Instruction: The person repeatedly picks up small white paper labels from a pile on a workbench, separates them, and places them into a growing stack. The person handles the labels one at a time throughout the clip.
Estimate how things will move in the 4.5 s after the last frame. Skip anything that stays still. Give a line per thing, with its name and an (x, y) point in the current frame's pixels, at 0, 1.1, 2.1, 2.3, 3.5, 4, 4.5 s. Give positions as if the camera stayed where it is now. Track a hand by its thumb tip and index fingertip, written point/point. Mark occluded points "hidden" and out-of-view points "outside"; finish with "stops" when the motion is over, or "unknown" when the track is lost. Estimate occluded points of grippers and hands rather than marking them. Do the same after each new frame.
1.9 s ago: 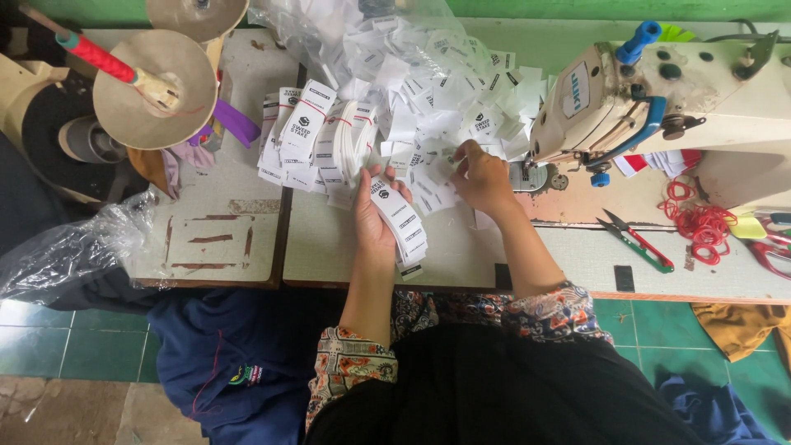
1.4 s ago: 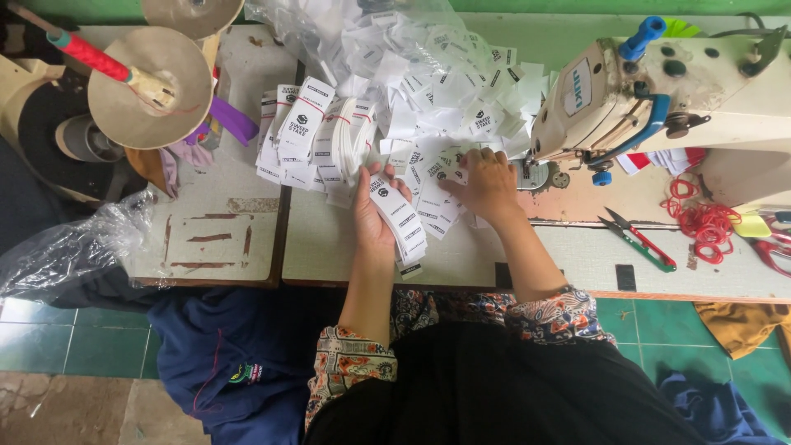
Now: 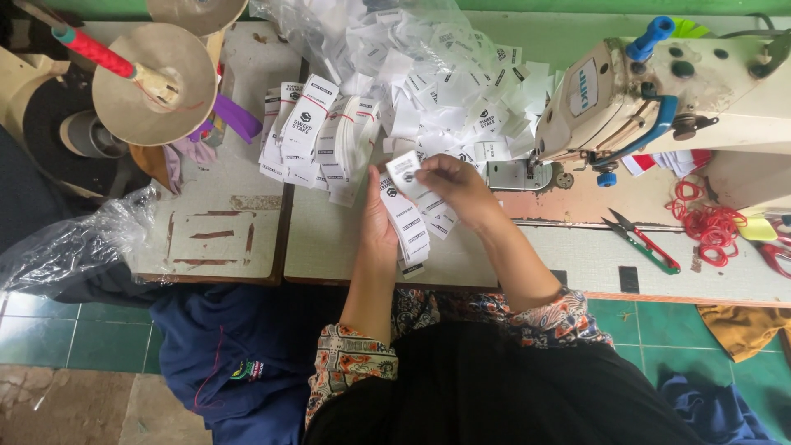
white paper label: (414, 184) (403, 200) (401, 208) (402, 209) hidden hidden hidden
white paper label: hidden hidden (445, 182) (441, 185) (404, 213) stops
left hand: (368, 161)/(394, 156) (367, 163)/(376, 151) (375, 166)/(385, 156) stops
right hand: (421, 174)/(418, 171) (407, 197)/(411, 168) (454, 164)/(455, 154) (448, 178)/(439, 160) (437, 177)/(457, 173) (438, 171)/(457, 154) (441, 170)/(456, 147)

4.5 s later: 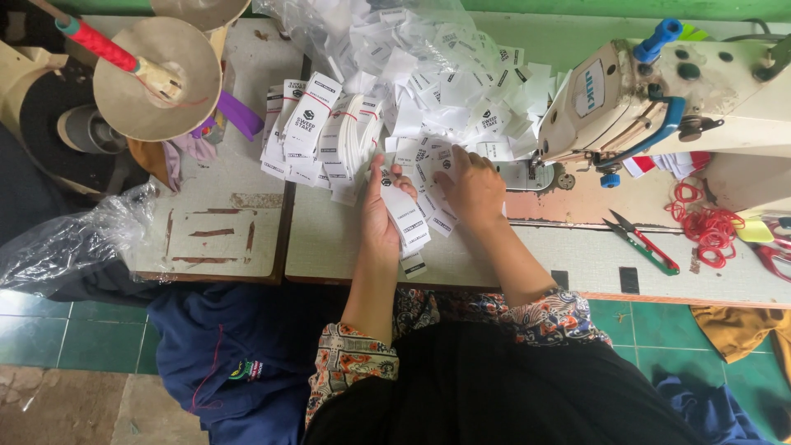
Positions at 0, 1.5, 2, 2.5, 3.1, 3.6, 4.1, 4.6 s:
white paper label: (445, 169) (397, 210) (401, 210) hidden hidden hidden hidden hidden
white paper label: hidden hidden (398, 139) (409, 173) (398, 202) (399, 196) (398, 210) (402, 212)
left hand: (375, 167)/(384, 157) (366, 167)/(381, 158) (364, 164)/(387, 161) (410, 175)/(402, 175) (354, 163)/(374, 157) (371, 161)/(378, 150) (368, 163)/(383, 158) (374, 161)/(391, 159)
right hand: (441, 172)/(457, 149) (459, 138)/(451, 122) (438, 127)/(427, 135) (429, 170)/(425, 159) (405, 216)/(403, 185) (405, 236)/(400, 192) (461, 197)/(479, 188) (450, 196)/(454, 183)

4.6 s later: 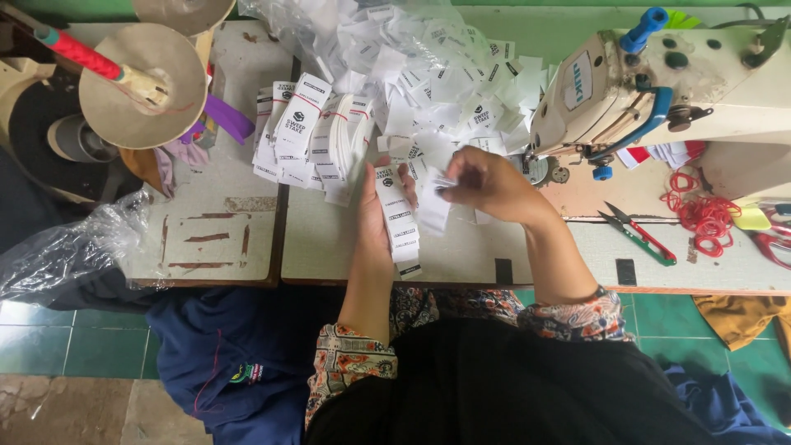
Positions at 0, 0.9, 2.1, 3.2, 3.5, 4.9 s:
white paper label: (435, 201) (393, 209) hidden hidden hidden hidden
white paper label: hidden (454, 162) (401, 216) (391, 210) (393, 210) hidden
white paper label: hidden hidden hidden (456, 156) (456, 157) (405, 212)
left hand: (368, 162)/(384, 159) (352, 168)/(372, 162) (374, 171)/(398, 172) (358, 170)/(371, 159) (365, 171)/(374, 160) (387, 173)/(407, 171)
right hand: (444, 196)/(448, 182) (454, 177)/(470, 167) (383, 178)/(383, 174) (461, 167)/(449, 152) (459, 169)/(445, 152) (404, 176)/(392, 165)

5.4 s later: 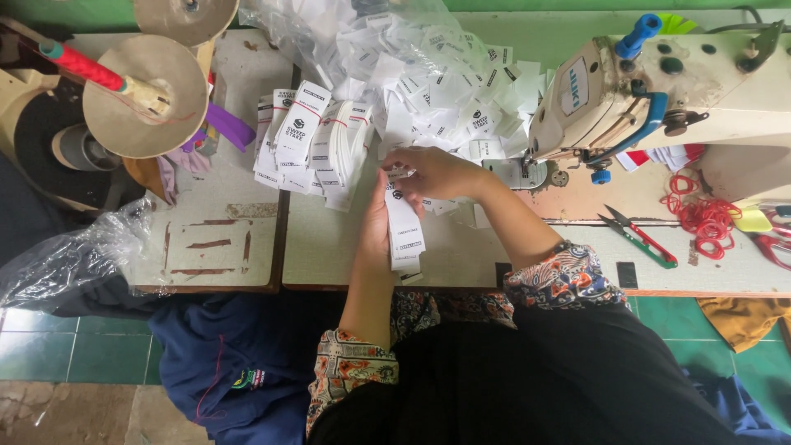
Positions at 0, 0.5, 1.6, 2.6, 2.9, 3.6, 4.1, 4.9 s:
white paper label: hidden hidden (427, 174) (394, 210) (394, 204) (393, 209) (394, 212) hidden
white paper label: hidden hidden hidden (457, 170) (457, 170) (458, 169) (428, 176) (404, 156)
left hand: (382, 174)/(403, 182) (373, 171)/(403, 165) (377, 174)/(385, 165) (354, 171)/(367, 163) (349, 171)/(367, 158) (363, 170)/(379, 158) (364, 170)/(382, 161) (383, 171)/(388, 157)
right hand: (399, 182)/(383, 171) (397, 183)/(391, 185) (470, 167)/(435, 178) (392, 191)/(394, 190) (402, 206)/(403, 181) (461, 167)/(456, 156) (450, 172)/(451, 165) (411, 157)/(403, 142)

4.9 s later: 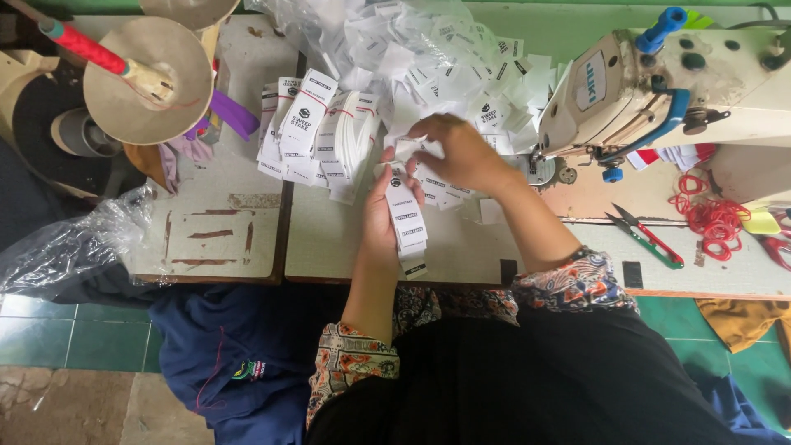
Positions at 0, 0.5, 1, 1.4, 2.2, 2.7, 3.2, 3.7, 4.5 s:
white paper label: (412, 152) (401, 211) (402, 211) hidden hidden hidden hidden hidden hidden
white paper label: hidden (438, 154) (431, 145) (412, 157) (427, 187) (402, 205) (400, 210) (401, 212) hidden
white paper label: hidden hidden hidden hidden hidden (454, 165) (455, 157) (451, 151) (433, 154)
left hand: (388, 166)/(394, 152) (372, 166)/(382, 160) (375, 166)/(387, 160) (378, 171)/(394, 159) (401, 164)/(397, 155) (374, 165)/(374, 151) (375, 168)/(383, 162) (381, 168)/(385, 163) (400, 172)/(388, 160)
right hand: (418, 153)/(411, 137) (447, 166)/(435, 148) (453, 129)/(445, 130) (435, 122)/(428, 125) (442, 186)/(431, 186) (407, 208)/(400, 199) (452, 163)/(461, 146) (443, 165)/(452, 153) (451, 161)/(447, 154)

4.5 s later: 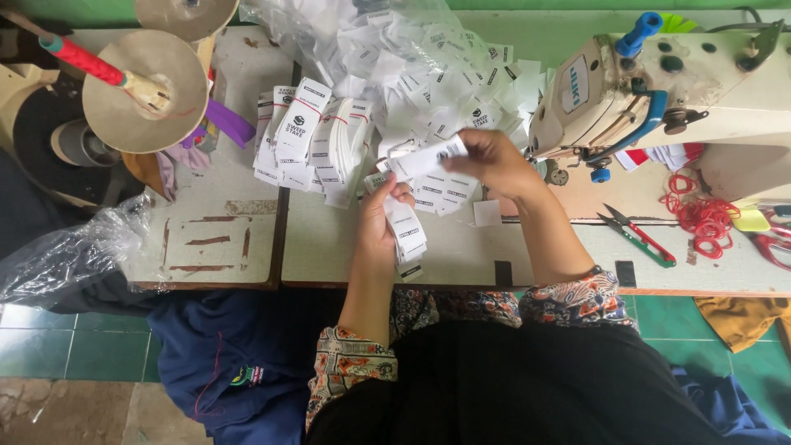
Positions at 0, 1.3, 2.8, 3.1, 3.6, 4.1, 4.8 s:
white paper label: (426, 158) (397, 212) (403, 217) hidden hidden hidden hidden
white paper label: hidden hidden (419, 155) (408, 215) (409, 225) (395, 210) hidden
white paper label: hidden hidden hidden hidden hidden (427, 164) (423, 179)
left hand: (395, 176)/(384, 165) (365, 172)/(378, 164) (387, 172)/(390, 171) (368, 169)/(402, 165) (403, 176)/(412, 181) (359, 169)/(380, 163) (400, 180)/(405, 166)
right hand: (445, 165)/(441, 158) (461, 170)/(422, 171) (428, 164)/(423, 159) (420, 193)/(400, 178) (404, 179)/(399, 185) (474, 168)/(455, 166) (442, 181)/(431, 187)

